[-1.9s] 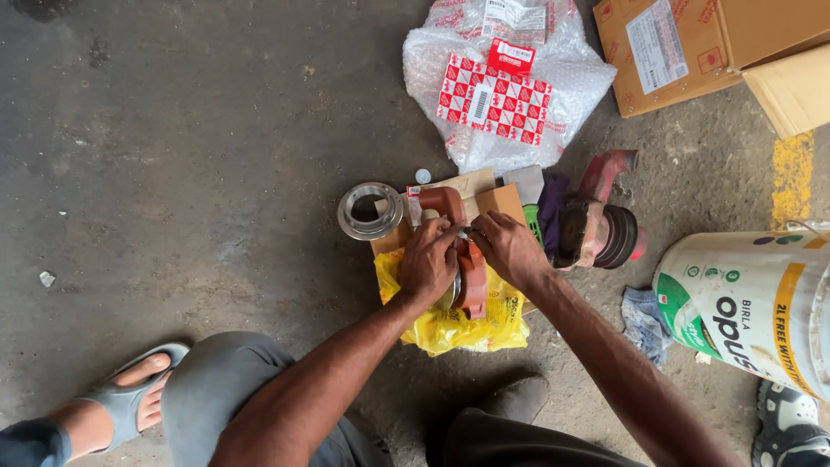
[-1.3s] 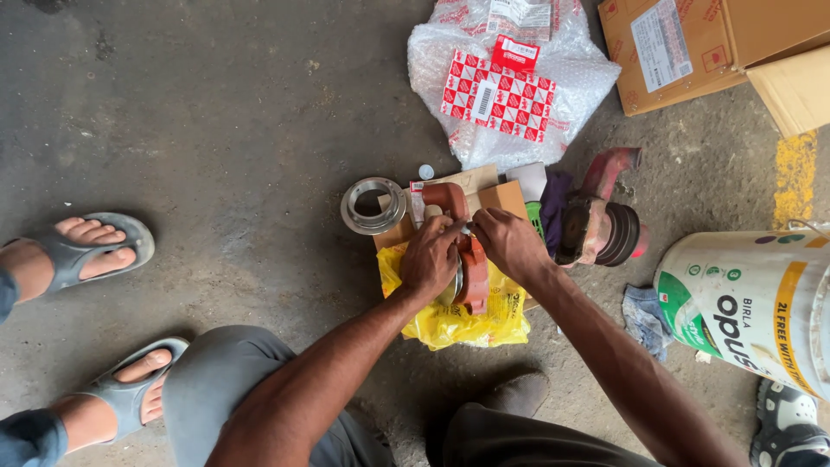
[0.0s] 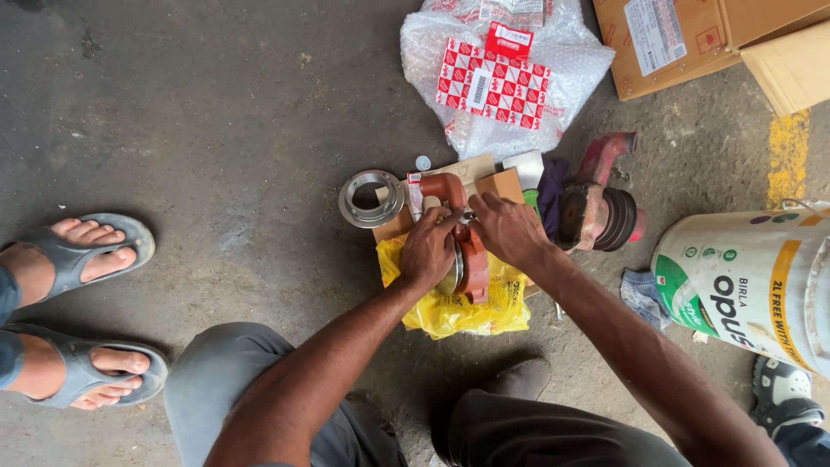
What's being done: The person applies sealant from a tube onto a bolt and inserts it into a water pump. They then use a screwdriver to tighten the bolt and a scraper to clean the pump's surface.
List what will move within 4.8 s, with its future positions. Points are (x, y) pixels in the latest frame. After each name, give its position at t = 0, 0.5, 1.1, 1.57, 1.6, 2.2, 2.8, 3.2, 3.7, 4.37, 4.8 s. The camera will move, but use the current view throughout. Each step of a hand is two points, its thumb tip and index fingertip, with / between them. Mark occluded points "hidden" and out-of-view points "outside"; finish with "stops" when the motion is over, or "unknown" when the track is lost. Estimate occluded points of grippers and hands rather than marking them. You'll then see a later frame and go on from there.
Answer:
orange water pump: (467, 253) (468, 255) (483, 245) (487, 248) (489, 248) (507, 233) (504, 235) (504, 235) (482, 252) (469, 236) (484, 230)
purple cloth: (551, 195) (551, 195) (551, 195) (551, 195) (551, 195) (559, 173) (546, 181) (588, 238) (548, 306) stops
green-handled scraper: (527, 184) (527, 184) (527, 184) (527, 184) (527, 184) (527, 184) (527, 184) (527, 184) (520, 188) (499, 169) (500, 192)
left hand: (447, 237)/(460, 209) (449, 238)/(459, 209) (465, 237)/(464, 204) (465, 235)/(459, 205) (464, 233)/(458, 205) (471, 168)/(471, 148) (552, 128)/(561, 151) (591, 249)/(577, 244) (458, 164)/(449, 158) (460, 262)/(434, 221) (466, 256)/(439, 214)
right hand: (469, 216)/(479, 211) (478, 223)/(485, 216) (473, 220)/(473, 201) (466, 217)/(472, 204) (465, 216)/(472, 207) (571, 171)/(577, 162) (575, 187)/(592, 160) (592, 237)/(597, 231) (509, 171)/(526, 158) (509, 194)/(488, 193) (501, 198)/(493, 193)

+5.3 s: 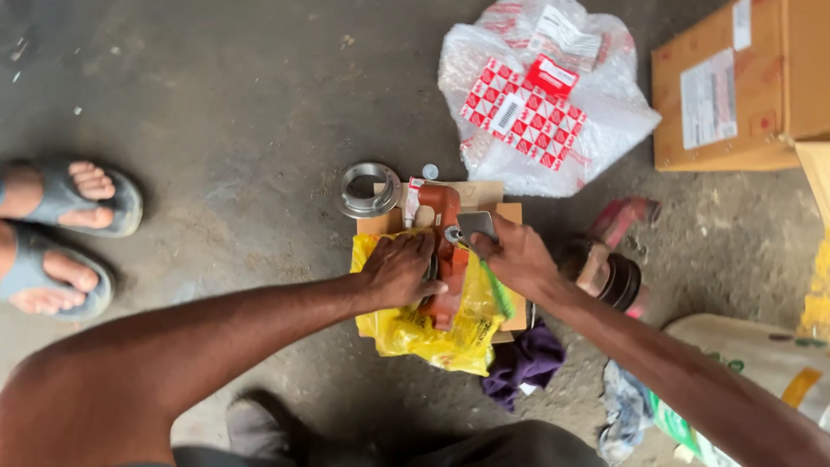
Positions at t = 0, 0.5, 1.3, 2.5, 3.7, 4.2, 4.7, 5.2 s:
orange water pump: (444, 259) (432, 267) (426, 263) (402, 258) (421, 265) (415, 260) (419, 264) (398, 258)
green-handled scraper: (485, 253) (455, 273) (437, 269) (285, 150) (263, 173) (356, 217) (409, 211) (364, 199)
left hand: (439, 292)/(427, 240) (407, 298)/(414, 250) (405, 301)/(410, 249) (438, 203)/(431, 218) (441, 215)/(438, 223) (438, 215)/(430, 229) (432, 205)/(428, 219) (416, 222)/(441, 195)
right hand: (477, 239)/(477, 226) (475, 235)/(483, 217) (479, 216)/(485, 214) (491, 240)/(456, 243) (463, 238)/(481, 243) (492, 247)/(490, 251) (478, 250)/(482, 238) (470, 250)/(483, 247)

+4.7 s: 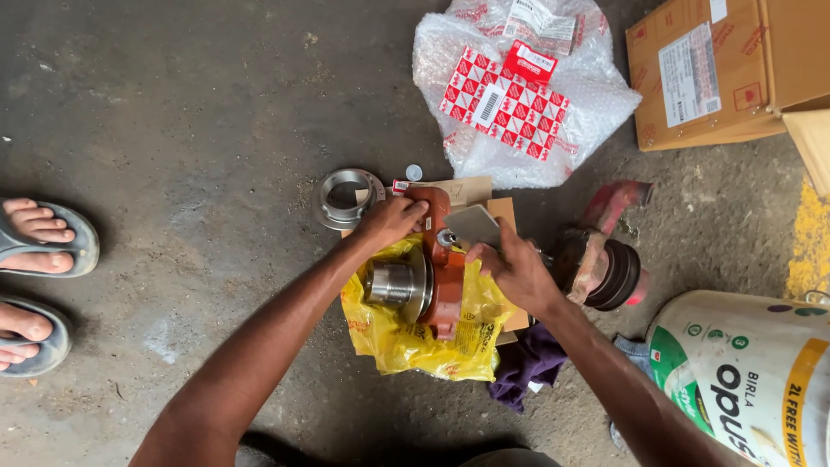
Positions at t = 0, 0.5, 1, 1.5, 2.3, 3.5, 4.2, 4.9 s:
orange water pump: (431, 270) (428, 273) (428, 275) (422, 276) (450, 274) (492, 261) (428, 219) (427, 207)
silver bolt fitting: (446, 237) (446, 237) (446, 237) (446, 237) (482, 243) hidden (466, 195) (467, 186)
green-handled scraper: (477, 231) (469, 241) (457, 233) (456, 239) (494, 232) (575, 271) (517, 236) (506, 193)
yellow plastic bag: (425, 337) (425, 337) (425, 337) (425, 337) (425, 337) (399, 291) (390, 281) (390, 269)
left hand: (425, 206)/(421, 220) (414, 225)/(436, 196) (420, 235)/(443, 195) (417, 233)/(438, 198) (460, 227)/(449, 207) (542, 245)/(526, 193) (425, 157)/(413, 142) (433, 133)/(433, 127)
right hand: (483, 247)/(484, 234) (474, 248)/(485, 243) (459, 239)/(477, 240) (452, 243)/(458, 239) (497, 238)/(510, 229) (589, 259)/(592, 238) (521, 229)/(523, 222) (517, 209)/(509, 196)

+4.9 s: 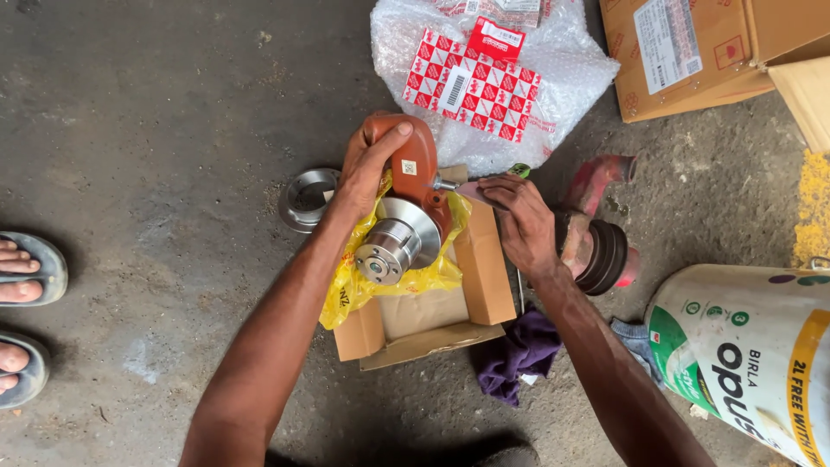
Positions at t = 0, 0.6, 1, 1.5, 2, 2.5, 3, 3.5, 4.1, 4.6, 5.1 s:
orange water pump: (406, 208) (404, 203) (401, 203) (405, 205) (407, 209) (414, 215) (417, 211) (450, 229) (391, 170) (377, 211) (382, 214)
silver bolt fitting: (444, 184) (445, 183) (439, 183) (442, 186) (444, 189) (454, 193) (457, 188) hidden hidden (416, 197) (420, 199)
green-handled scraper: (486, 188) (481, 187) (477, 190) (481, 193) (489, 194) (493, 218) (524, 227) (547, 236) outside hidden hidden
yellow plastic bag: (373, 275) (374, 270) (373, 273) (379, 280) (381, 285) (373, 282) (378, 273) (427, 304) (302, 258) (303, 283) (338, 304)
left hand: (404, 130)/(406, 122) (403, 126)/(405, 117) (393, 123)/(402, 119) (395, 130)/(405, 126) (400, 132)/(405, 126) (414, 141)/(414, 137) (413, 139)/(416, 132) (468, 188)/(473, 173) (410, 167)/(413, 166) (388, 156)/(389, 142) (392, 157)/(389, 144)
right hand: (500, 204)/(489, 191) (488, 201)/(486, 188) (477, 192)/(480, 185) (478, 196)/(489, 190) (481, 193)/(501, 196) (490, 191)/(502, 191) (538, 203)/(539, 199) (505, 196)/(505, 187) unknown

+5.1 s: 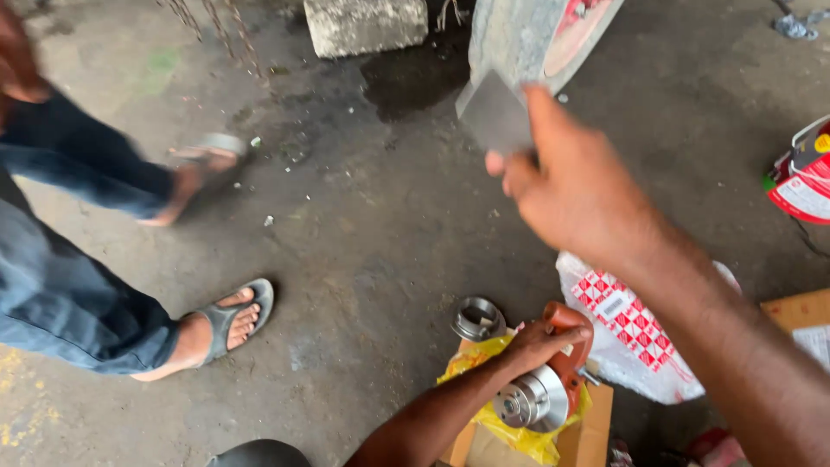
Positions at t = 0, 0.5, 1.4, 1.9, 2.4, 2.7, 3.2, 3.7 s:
orange water pump: (550, 372) (557, 373) (570, 374) (565, 372) (560, 381) (563, 384) (560, 382) (574, 383)
silver bolt fitting: (589, 376) (597, 375) (609, 371) (599, 364) (599, 369) (599, 372) (606, 376) (613, 380)
green-handled scraper: (503, 123) (638, 306) (641, 404) (632, 392) (634, 391) (635, 391) (637, 400) (648, 407)
yellow plastic bag: (499, 409) (503, 399) (522, 404) (522, 411) (536, 426) (532, 433) (518, 413) (523, 397)
left hand: (583, 334)/(576, 328) (586, 333)/(591, 332) (597, 325)/(593, 331) (582, 317)/(580, 346) (569, 328)/(579, 346) (579, 328)/(582, 348) (578, 328)/(589, 338) (600, 341)/(600, 347)
right hand: (511, 155)/(513, 103) (636, 292)/(632, 283) (637, 403)/(649, 399) (633, 392)/(639, 395) (642, 396)/(651, 380) (628, 386)/(630, 385) (625, 395)/(625, 399) (639, 396)/(642, 399)

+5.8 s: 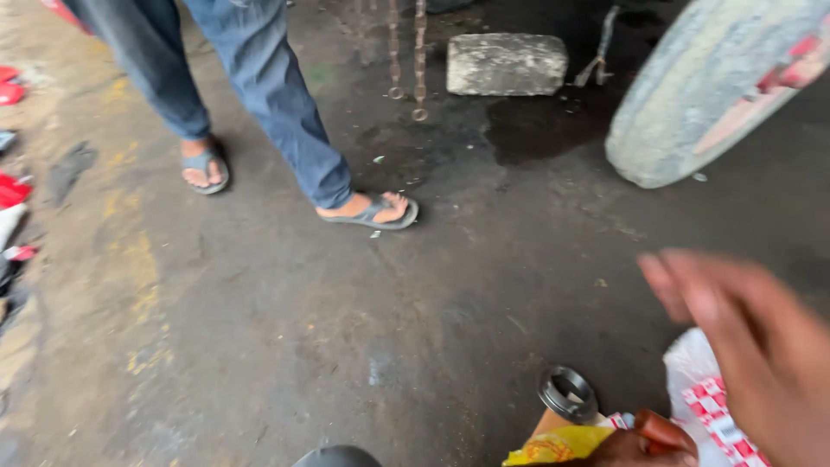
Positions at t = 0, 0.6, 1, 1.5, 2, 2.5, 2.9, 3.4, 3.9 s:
right hand: (697, 297)/(675, 276) (612, 178)/(592, 157) outside outside outside outside outside outside outside

